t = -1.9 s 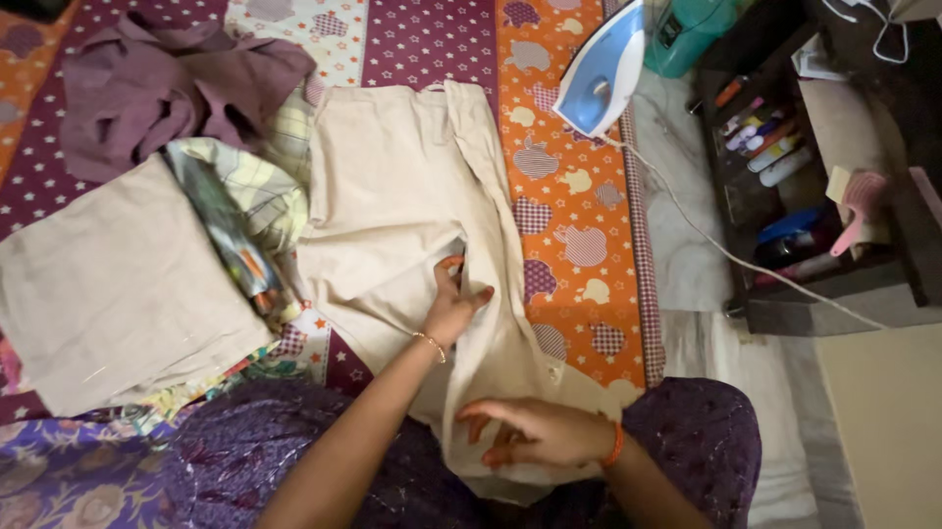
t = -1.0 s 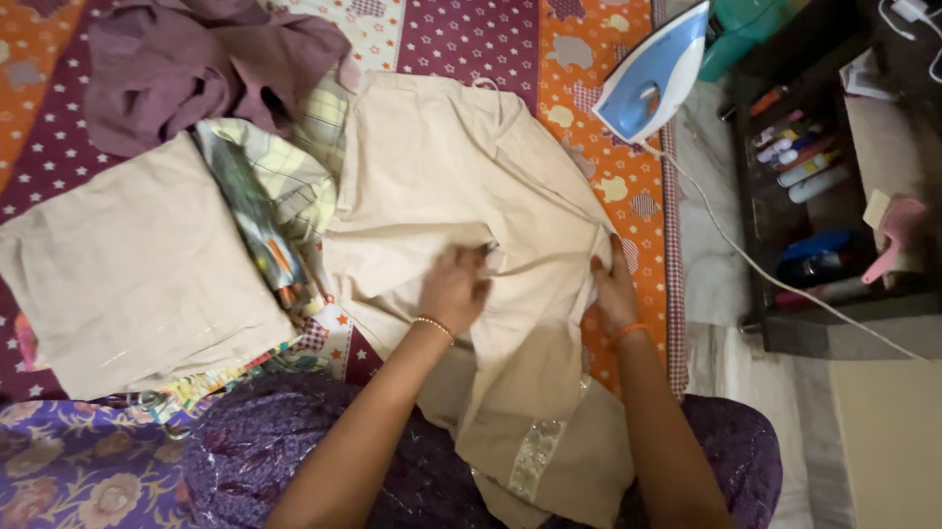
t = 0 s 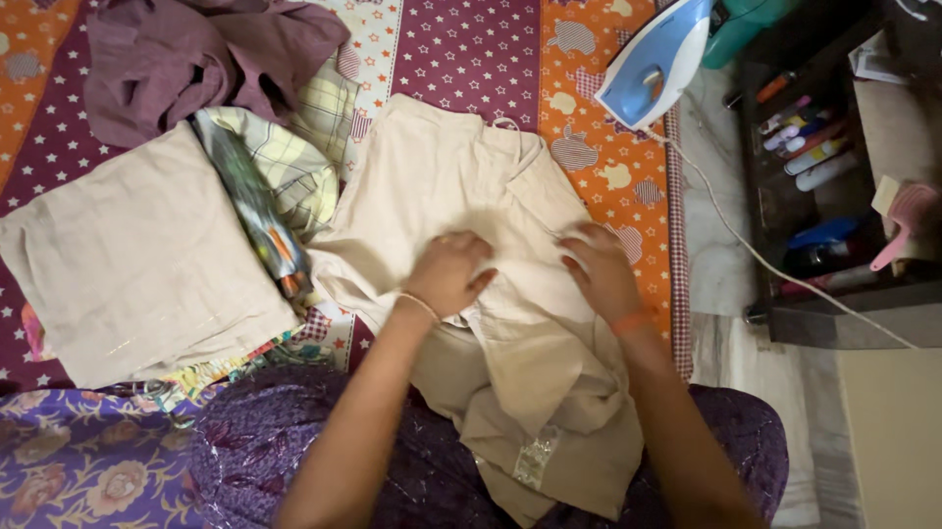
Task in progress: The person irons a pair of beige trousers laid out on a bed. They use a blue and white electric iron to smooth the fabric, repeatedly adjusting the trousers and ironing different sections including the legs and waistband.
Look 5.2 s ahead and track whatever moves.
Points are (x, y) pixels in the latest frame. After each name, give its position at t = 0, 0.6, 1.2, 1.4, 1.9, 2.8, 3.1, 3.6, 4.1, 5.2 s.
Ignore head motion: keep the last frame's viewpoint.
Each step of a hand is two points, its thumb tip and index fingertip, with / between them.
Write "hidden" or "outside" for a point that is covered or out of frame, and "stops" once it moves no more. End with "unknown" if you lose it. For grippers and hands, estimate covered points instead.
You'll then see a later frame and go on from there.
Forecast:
blue and white electric iron: (653, 66) (653, 66) (653, 66) (653, 66) (653, 66) (653, 52) (650, 63) (584, 267) (574, 274) (555, 238)
left hand: (491, 276)/(488, 258) (507, 325)/(523, 290) (484, 357)/(509, 367) (487, 360)/(508, 367) (503, 329)/(519, 282) (550, 379)/(565, 355) (553, 399)/(565, 365) (548, 414)/(561, 362) (546, 403)/(551, 356) (549, 394)/(556, 355)
right hand: (564, 260)/(560, 243) (639, 214)/(648, 196) (572, 316)/(576, 302) (632, 373)/(627, 347) (524, 298)/(513, 258) (665, 75)/(706, 38) (647, 77)/(695, 36) (588, 281)/(573, 238) (557, 291)/(546, 251) (536, 249)/(527, 206)

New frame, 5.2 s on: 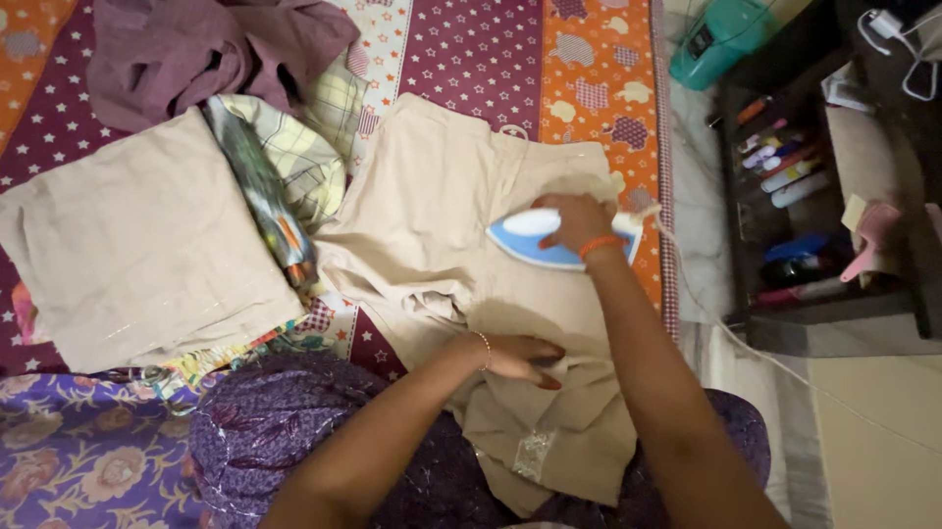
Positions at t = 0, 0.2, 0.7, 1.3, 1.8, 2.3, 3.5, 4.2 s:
blue and white electric iron: (562, 238) (562, 278) (560, 282) (567, 163) (574, 212) (610, 311) (624, 172) (612, 304)
left hand: (555, 389)/(560, 352) (556, 391)/(558, 351) (557, 393)/(555, 352) (557, 393)/(562, 357) (552, 360)/(553, 348) (520, 330)/(518, 323) (505, 344)/(501, 333) (508, 334)/(502, 324)
right hand: (543, 249)/(535, 206) (542, 292)/(533, 251) (539, 295)/(532, 254) (549, 181)/(547, 135) (562, 228)/(554, 185) (593, 330)/(579, 287) (612, 195)/(610, 149) (593, 321)/(586, 273)

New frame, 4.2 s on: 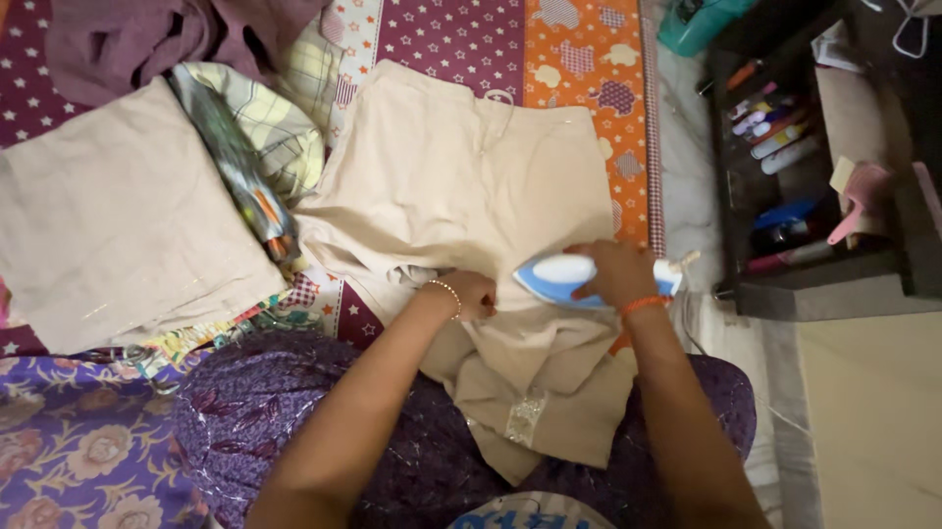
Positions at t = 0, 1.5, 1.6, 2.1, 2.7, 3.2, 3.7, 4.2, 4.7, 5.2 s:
beige trousers: (478, 257) (478, 257) (478, 257) (478, 257) (478, 257) (478, 257) (473, 254) (472, 263) (474, 193) (474, 215)
blue and white electric iron: (593, 281) (540, 203) (539, 224) (557, 313) (624, 251) (660, 89) (648, 59) (640, 57) stops
left hand: (492, 315)/(487, 306) (496, 269)/(481, 264) (481, 242)/(466, 244) (470, 249)/(471, 244) (472, 282)/(481, 239) (440, 226)/(433, 188) (374, 196)/(329, 152) (368, 184)/(347, 178) (376, 142)/(298, 114) (461, 212)/(456, 193)
right hand: (576, 299)/(569, 251) (530, 215)/(534, 169) (525, 237)/(530, 192) (543, 330)/(537, 291) (608, 266)/(610, 225) (662, 118)/(714, 81) (671, 65)/(704, 53) (602, 163)/(612, 155) (634, 26)/(630, 16) (583, 224)/(594, 203)

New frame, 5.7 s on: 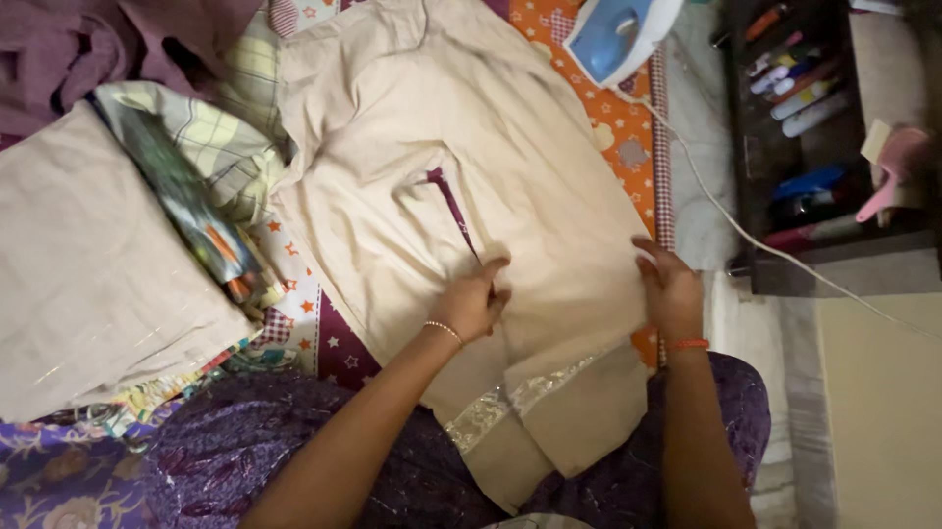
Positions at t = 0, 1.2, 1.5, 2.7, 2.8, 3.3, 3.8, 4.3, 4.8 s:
beige trousers: (471, 220) (467, 214) (465, 211) (453, 213) (454, 215) (462, 224) stops
blue and white electric iron: (623, 35) (623, 35) (623, 35) (623, 35) (623, 35) (623, 35) (617, 43) (591, 258) (557, 199)
left hand: (504, 295)/(504, 264) (473, 260)/(484, 249) (491, 277)/(499, 273) (463, 230)/(460, 197) (469, 232)/(467, 198) (473, 235)/(480, 212) (481, 253)/(484, 250) (469, 251)/(444, 235) (466, 253)/(444, 238)
right hand: (639, 259)/(637, 241) (598, 152)/(617, 141) (614, 216)/(630, 192) (585, 115)/(604, 107) (584, 113)/(598, 107) (658, 69)/(709, 54) (629, 86)/(630, 30) (584, 282)/(568, 241) (542, 223)/(529, 175)

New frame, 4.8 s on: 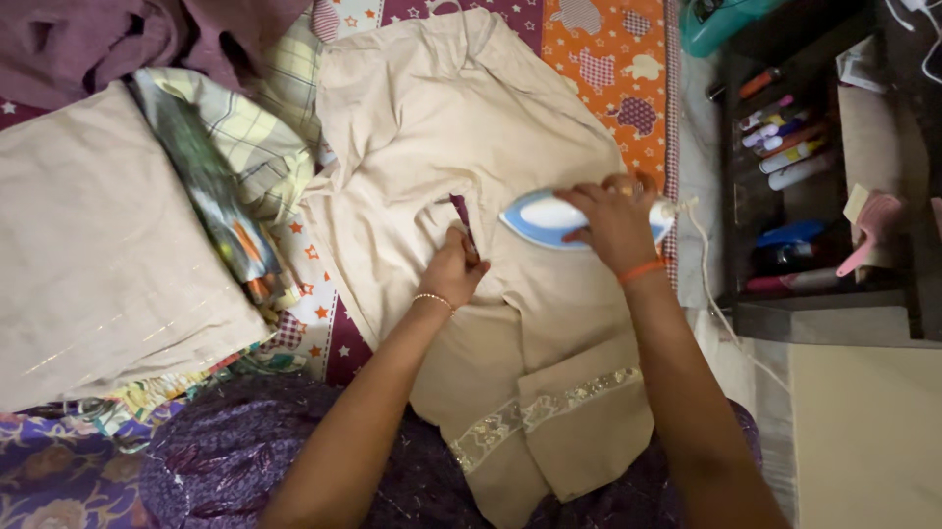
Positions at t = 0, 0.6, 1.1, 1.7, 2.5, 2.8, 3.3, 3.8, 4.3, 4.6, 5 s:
blue and white electric iron: (581, 220) (566, 231) (584, 305) (603, 184) (618, 291) (620, 320) (690, 75) (671, 50) (654, 86) stops
left hand: (486, 264)/(466, 248) (479, 260)/(465, 246) (482, 275)/(490, 261) (485, 295)/(502, 270) (485, 278)/(491, 259) (477, 274)/(482, 248) (479, 271)/(494, 248) (491, 269)/(502, 265) (500, 274)/(507, 276) (494, 255)/(507, 238) (505, 254)/(496, 190)
right hand: (566, 242)/(559, 195) (553, 247)/(541, 204) (570, 316)/(559, 275) (586, 195)/(589, 148) (597, 300)/(585, 256) (599, 333)/(585, 288) (687, 88)/(733, 45) (672, 80)/(726, 46) (625, 207)/(644, 185) (649, 201)/(651, 189) (628, 185)/(658, 132)

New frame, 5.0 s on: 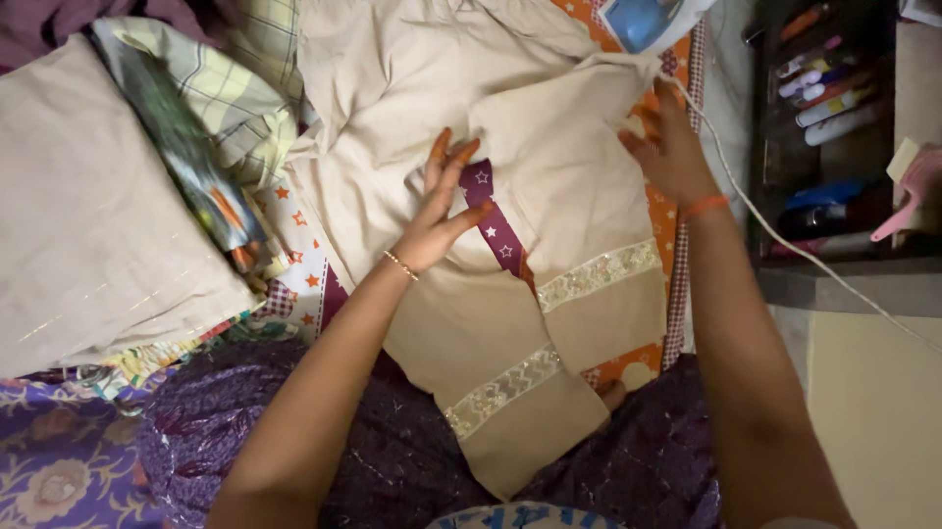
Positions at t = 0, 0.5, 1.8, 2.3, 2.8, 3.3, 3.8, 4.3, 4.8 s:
blue and white electric iron: (652, 22) (652, 22) (652, 22) (652, 22) (652, 22) (652, 22) (661, 5) (607, 199) (581, 184)
left hand: (490, 211)/(479, 143) (537, 324)/(555, 293) (495, 223)/(496, 179) (495, 234)/(503, 194) (496, 231)/(501, 191) (504, 224)/(508, 185) (500, 226)/(497, 182) (494, 227)/(487, 181) (484, 213)/(478, 182)
right hand: (626, 138)/(659, 79) (634, 262)/(647, 261) (543, 274)/(528, 254) (556, 258)/(563, 218) (605, 225)/(621, 191) (644, 113)/(705, 73) (666, 26)/outside (598, 231)/(579, 185) (567, 201)/(543, 160)

